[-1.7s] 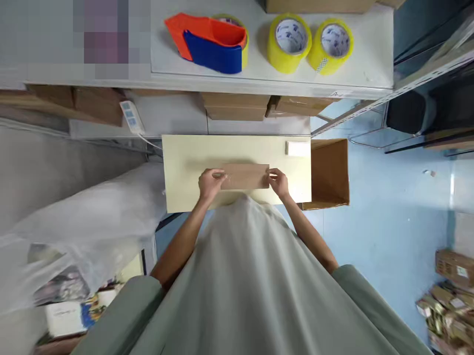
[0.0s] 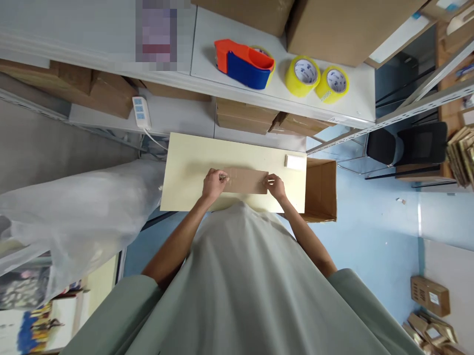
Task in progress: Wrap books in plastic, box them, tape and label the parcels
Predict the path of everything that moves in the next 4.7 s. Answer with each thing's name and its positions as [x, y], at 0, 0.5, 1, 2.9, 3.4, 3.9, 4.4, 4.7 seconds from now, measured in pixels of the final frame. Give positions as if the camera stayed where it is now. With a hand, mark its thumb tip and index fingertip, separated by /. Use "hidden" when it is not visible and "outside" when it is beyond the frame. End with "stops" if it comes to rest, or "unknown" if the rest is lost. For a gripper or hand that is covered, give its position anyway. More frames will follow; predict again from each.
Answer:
small brown cardboard box: [245, 181] [242, 182] [242, 182] [235, 180] [239, 181] stops
orange and blue tape dispenser: [246, 64] [246, 64] [244, 65] [242, 183] [222, 180] [222, 179] [223, 179] [226, 181]
left hand: [227, 178]/[227, 177] [223, 142]/[226, 140] [193, 106]/[199, 110] [204, 177]/[208, 181] [220, 176]/[222, 181] [223, 178]/[223, 179] [226, 179]/[224, 180] [224, 185]/[224, 177]
right hand: [265, 182]/[266, 181] [262, 125]/[263, 116] [239, 73]/[253, 63] [233, 184]/[256, 185] [214, 181]/[238, 183] [214, 180]/[236, 181] [217, 180]/[236, 181] [219, 181]/[239, 183]

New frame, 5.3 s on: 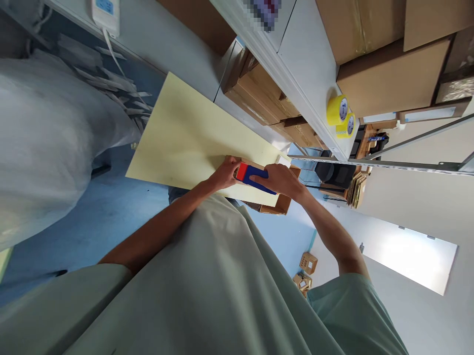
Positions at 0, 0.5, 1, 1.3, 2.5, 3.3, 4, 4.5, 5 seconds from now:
orange and blue tape dispenser: [256, 177] [262, 178] [251, 177] [264, 179] [271, 182] [281, 185] [278, 186] [275, 183] [274, 175]
right hand: [248, 177]/[265, 184] [257, 179]/[272, 184] [248, 177]/[259, 179] [261, 178]/[272, 183] [270, 183]/[272, 182] [280, 186]/[282, 187] [278, 187]/[279, 186] [270, 184]/[271, 184] [275, 173]/[271, 180]

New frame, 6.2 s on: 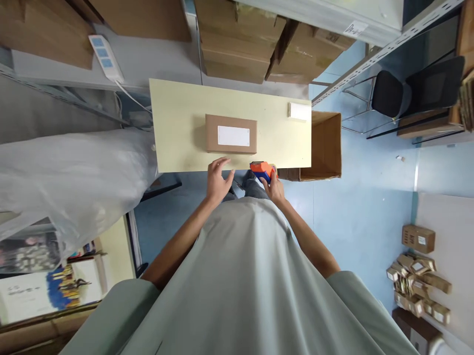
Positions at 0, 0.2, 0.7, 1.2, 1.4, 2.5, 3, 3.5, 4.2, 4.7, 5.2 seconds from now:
small brown cardboard box: [231, 134] [231, 134] [231, 134] [231, 134] [231, 134] [231, 134] [231, 134] [231, 134] [244, 134] [249, 132] [251, 134]
orange and blue tape dispenser: [262, 172] [264, 181] [277, 181] [293, 174] [294, 174] [282, 159] [276, 152] [277, 155] [273, 162] [268, 164] [291, 166]
left hand: [232, 170]/[232, 161] [246, 179]/[247, 172] [269, 187]/[269, 181] [292, 180]/[291, 172] [296, 180]/[291, 171] [247, 159]/[243, 162] [237, 151]/[235, 152] [244, 156]/[241, 159] [250, 150]/[242, 148] [262, 143]/[241, 138] [265, 148]/[243, 137]
right hand: [259, 177]/[267, 171] [259, 188]/[266, 183] [275, 190]/[277, 182] [294, 185]/[289, 177] [296, 184]/[289, 176] [281, 164]/[284, 155] [276, 158]/[279, 149] [276, 161]/[280, 154] [272, 169]/[273, 164] [270, 170]/[268, 168] [291, 172]/[289, 168]

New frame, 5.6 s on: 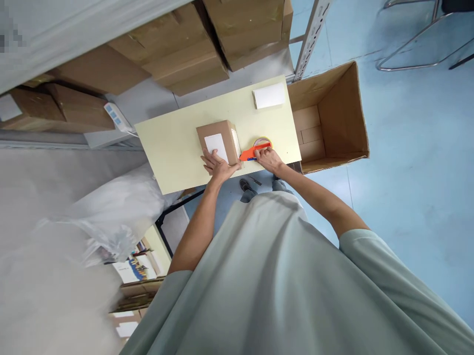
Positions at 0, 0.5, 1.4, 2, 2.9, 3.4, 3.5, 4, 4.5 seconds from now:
small brown cardboard box: [218, 145] [215, 162] [212, 163] [205, 163] [202, 162] [201, 161] [199, 162] [196, 160] [157, 174]
orange and blue tape dispenser: [256, 152] [238, 174] [253, 161] [249, 158] [242, 152] [241, 147] [237, 148] [234, 143] [87, 15]
left hand: [239, 167]/[217, 150] [236, 151]/[214, 146] [234, 169]/[214, 149] [224, 179]/[225, 159] [226, 180]/[224, 158] [227, 179]/[224, 157] [227, 179]/[223, 157] [230, 171]/[225, 153] [107, 89]/[87, 52]
right hand: [258, 158]/[259, 152] [240, 178]/[239, 178] [258, 165]/[255, 164] unknown

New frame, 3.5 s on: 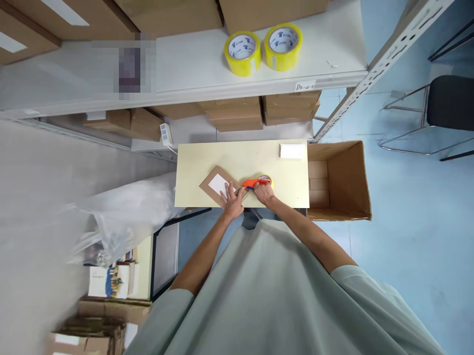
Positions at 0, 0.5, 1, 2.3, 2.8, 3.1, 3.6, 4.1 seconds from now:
small brown cardboard box: [222, 187] [220, 186] [195, 193] [220, 189] [214, 182] [217, 186] [217, 185] [224, 177]
orange and blue tape dispenser: [256, 183] [256, 179] [205, 96] [193, 67] stops
left hand: [240, 208]/[242, 188] [245, 202]/[245, 185] [192, 132]/[193, 112] [218, 169]/[219, 174] [209, 176]/[211, 181] [211, 182]/[212, 186] [215, 179]/[215, 185] [213, 180]/[216, 179]
right hand: [260, 188]/[258, 189] [249, 183]/[255, 182] [202, 112]/[212, 100] [251, 194]/[245, 198] [240, 185]/[244, 189] unknown

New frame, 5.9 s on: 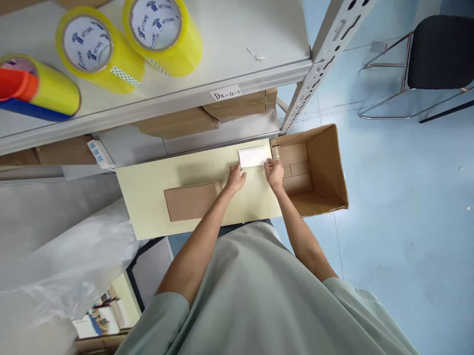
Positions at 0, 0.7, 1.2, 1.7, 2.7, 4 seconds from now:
white label sheet: [253, 157] [258, 165] [220, 159] stops
left hand: [247, 173]/[245, 163] [245, 173]/[245, 169] [209, 167]/[212, 168] [237, 166]/[239, 160] [242, 164]/[244, 161] [243, 160]/[243, 161]
right hand: [266, 163]/[265, 161] [266, 165]/[270, 168] [235, 161]/[234, 161] [264, 157]/[268, 155] [263, 151]/[265, 159] [255, 160]/[262, 149]

